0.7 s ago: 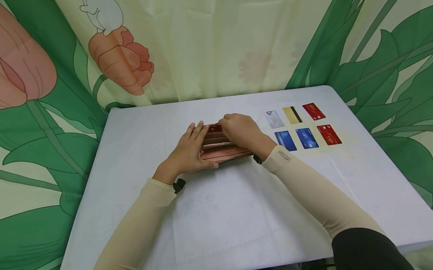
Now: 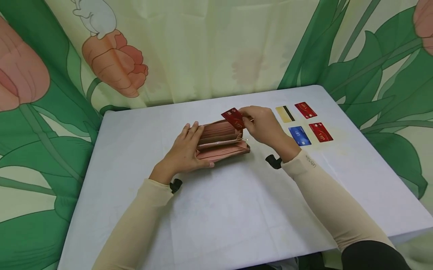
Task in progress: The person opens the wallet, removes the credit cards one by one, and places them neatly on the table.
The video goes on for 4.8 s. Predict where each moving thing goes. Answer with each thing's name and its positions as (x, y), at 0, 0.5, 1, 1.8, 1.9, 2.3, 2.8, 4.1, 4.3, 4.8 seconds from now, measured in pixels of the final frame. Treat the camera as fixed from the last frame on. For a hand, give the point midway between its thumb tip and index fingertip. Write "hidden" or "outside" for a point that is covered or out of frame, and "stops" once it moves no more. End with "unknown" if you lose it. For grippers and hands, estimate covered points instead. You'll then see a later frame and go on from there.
red VIP card: (234, 119) (274, 127) (292, 146) (294, 163) (295, 163) (295, 165) (295, 161) stops
right hand: (243, 114) (282, 120) (298, 140) (301, 157) (301, 158) (301, 160) (298, 147) (233, 136) (231, 135) (230, 132)

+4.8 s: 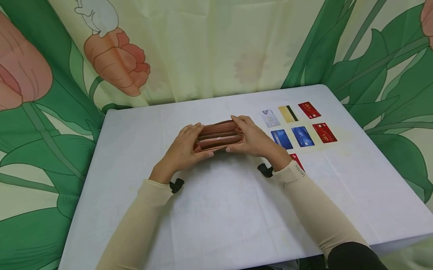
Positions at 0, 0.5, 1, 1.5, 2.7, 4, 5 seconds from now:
pink zip wallet: (219, 137) (219, 136) (219, 137) (219, 138) (218, 139) (217, 149) (217, 150)
left hand: (210, 139) (209, 136) (207, 134) (206, 134) (198, 134) (195, 138) (195, 140)
right hand: (231, 132) (231, 130) (232, 130) (234, 129) (239, 126) (238, 131) (236, 133)

